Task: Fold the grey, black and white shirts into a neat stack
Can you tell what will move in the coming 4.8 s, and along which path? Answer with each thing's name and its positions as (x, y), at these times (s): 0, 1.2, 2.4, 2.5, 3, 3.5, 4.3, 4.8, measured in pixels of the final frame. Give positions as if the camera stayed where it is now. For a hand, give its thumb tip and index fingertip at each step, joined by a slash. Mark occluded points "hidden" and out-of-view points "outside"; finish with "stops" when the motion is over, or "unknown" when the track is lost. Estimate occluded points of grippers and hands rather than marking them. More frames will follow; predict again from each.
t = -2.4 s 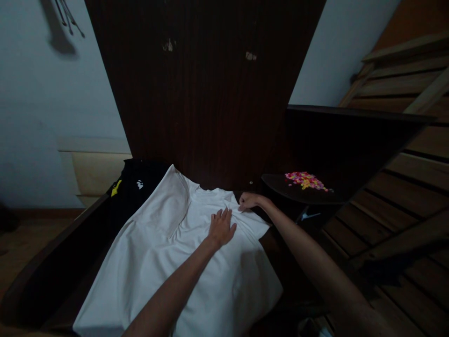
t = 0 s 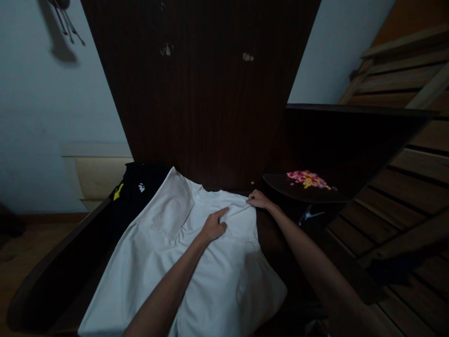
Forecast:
white T-shirt: (191, 260) (190, 262) (198, 267) stops
left hand: (224, 226)/(229, 209) (227, 218)/(228, 212) (234, 222)/(230, 209) (233, 222)/(231, 209) (233, 221)/(229, 208) (224, 218)/(226, 215) (229, 217)/(228, 209) (219, 205)/(219, 201)
right hand: (248, 203)/(247, 204) (245, 210)/(244, 204) (270, 243)/(256, 229) (270, 247)/(255, 231) (252, 224)/(248, 219) (239, 240)/(232, 221) (274, 243)/(259, 230) (253, 214)/(250, 207)

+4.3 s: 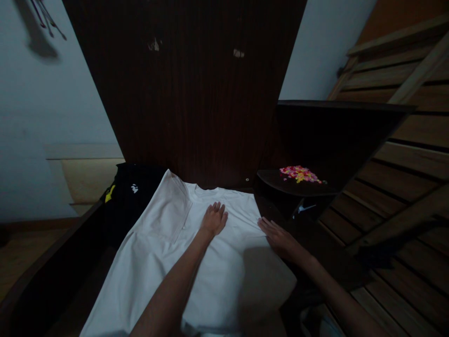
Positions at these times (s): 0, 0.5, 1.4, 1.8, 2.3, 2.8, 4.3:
white T-shirt: (196, 262) (196, 263) (201, 257) (198, 252) (199, 254) (198, 250) (202, 259)
left hand: (225, 214)/(224, 206) (215, 203)/(215, 199) (168, 178)/(163, 167) (164, 178)/(164, 171) (164, 177)/(166, 173) (164, 177)/(165, 174) (172, 175)/(170, 181)
right hand: (269, 237)/(255, 225) (249, 210)/(246, 204) (223, 190)/(227, 190) (220, 189)/(221, 190) (225, 187)/(222, 190) (224, 185)/(226, 188) (254, 202)/(254, 203)

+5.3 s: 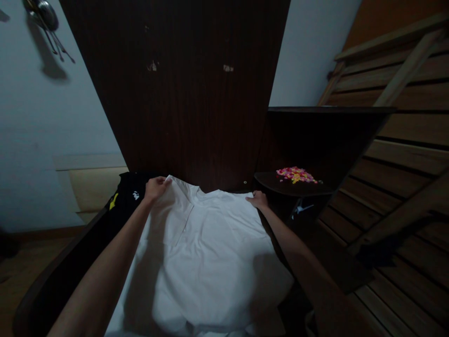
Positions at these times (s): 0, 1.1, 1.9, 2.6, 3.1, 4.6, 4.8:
white T-shirt: (202, 263) (202, 262) (202, 261) (205, 261) (206, 263) (207, 282) (207, 284)
left hand: (170, 180)/(169, 182) (170, 181)/(170, 181) (171, 183)/(172, 182) (171, 183)/(171, 183) (184, 180)/(183, 184) (214, 198)/(216, 200) (212, 195)/(210, 192)
right hand: (247, 199)/(249, 197) (234, 222)/(229, 218) (241, 248)/(230, 229) (251, 201)/(249, 201) (237, 192)/(241, 192) (212, 197)/(208, 191) (210, 196)/(207, 194)

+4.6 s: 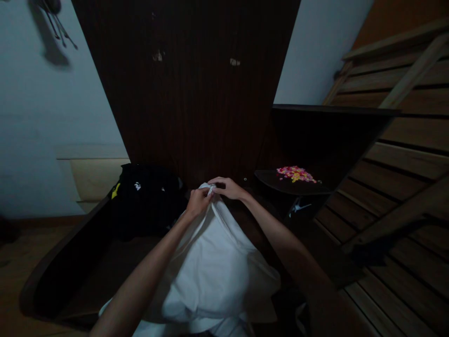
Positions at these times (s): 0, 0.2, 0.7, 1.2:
white T-shirt: (204, 271) (204, 273) (193, 275) (191, 274)
left hand: (214, 193)/(216, 194) (212, 190)/(210, 187) (241, 239)/(232, 243) (212, 245)/(214, 248)

